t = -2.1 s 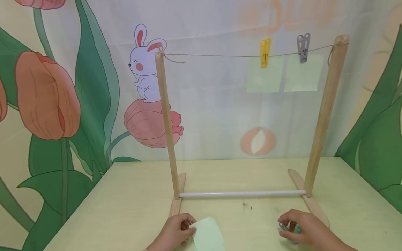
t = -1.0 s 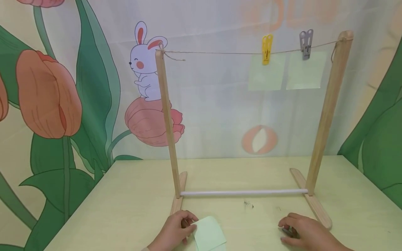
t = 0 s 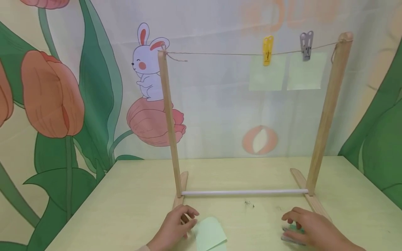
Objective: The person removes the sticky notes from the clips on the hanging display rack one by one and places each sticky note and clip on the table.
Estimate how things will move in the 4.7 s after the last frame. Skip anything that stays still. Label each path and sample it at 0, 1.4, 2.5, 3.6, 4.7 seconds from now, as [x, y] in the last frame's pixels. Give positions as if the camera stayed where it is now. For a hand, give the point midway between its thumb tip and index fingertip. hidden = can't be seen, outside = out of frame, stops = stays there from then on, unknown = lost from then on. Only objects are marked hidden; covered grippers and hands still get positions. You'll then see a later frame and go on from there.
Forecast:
left hand: [198, 210] [213, 187] [224, 152] [245, 118] [249, 90]
right hand: [276, 221] [272, 191] [277, 152] [276, 104] [269, 49]

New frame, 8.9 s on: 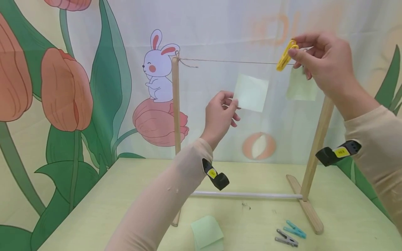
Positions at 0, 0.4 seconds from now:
yellow clothespin: [286, 55] [286, 66]
right hand: [283, 56] [281, 65]

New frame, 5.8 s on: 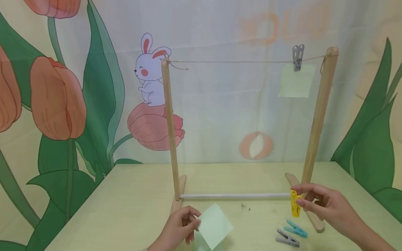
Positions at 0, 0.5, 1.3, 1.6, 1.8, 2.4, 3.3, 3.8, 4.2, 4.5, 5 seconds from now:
yellow clothespin: [295, 203] [300, 217] [309, 241] [307, 243] [305, 243] [307, 242] [308, 243] [308, 243] [310, 248] stops
pale green sticky note: [214, 226] [210, 235] [208, 238] stops
left hand: [202, 212] [199, 220] [197, 223] [196, 223] [196, 223] [196, 224] [196, 224] [195, 224] [194, 221] [193, 218] [198, 207]
right hand: [288, 189] [291, 203] [295, 223] [294, 227] [292, 230] [291, 234] [292, 236] [292, 235] [294, 232] [292, 226] [295, 211]

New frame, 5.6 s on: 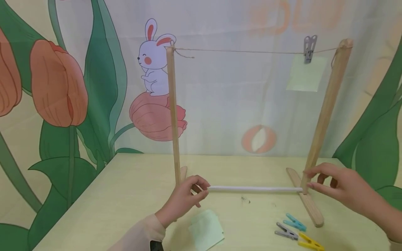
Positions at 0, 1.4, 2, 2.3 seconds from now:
left hand: [209, 185] [247, 137] [260, 120] [269, 115]
right hand: [299, 176] [299, 111] [314, 72] [319, 57]

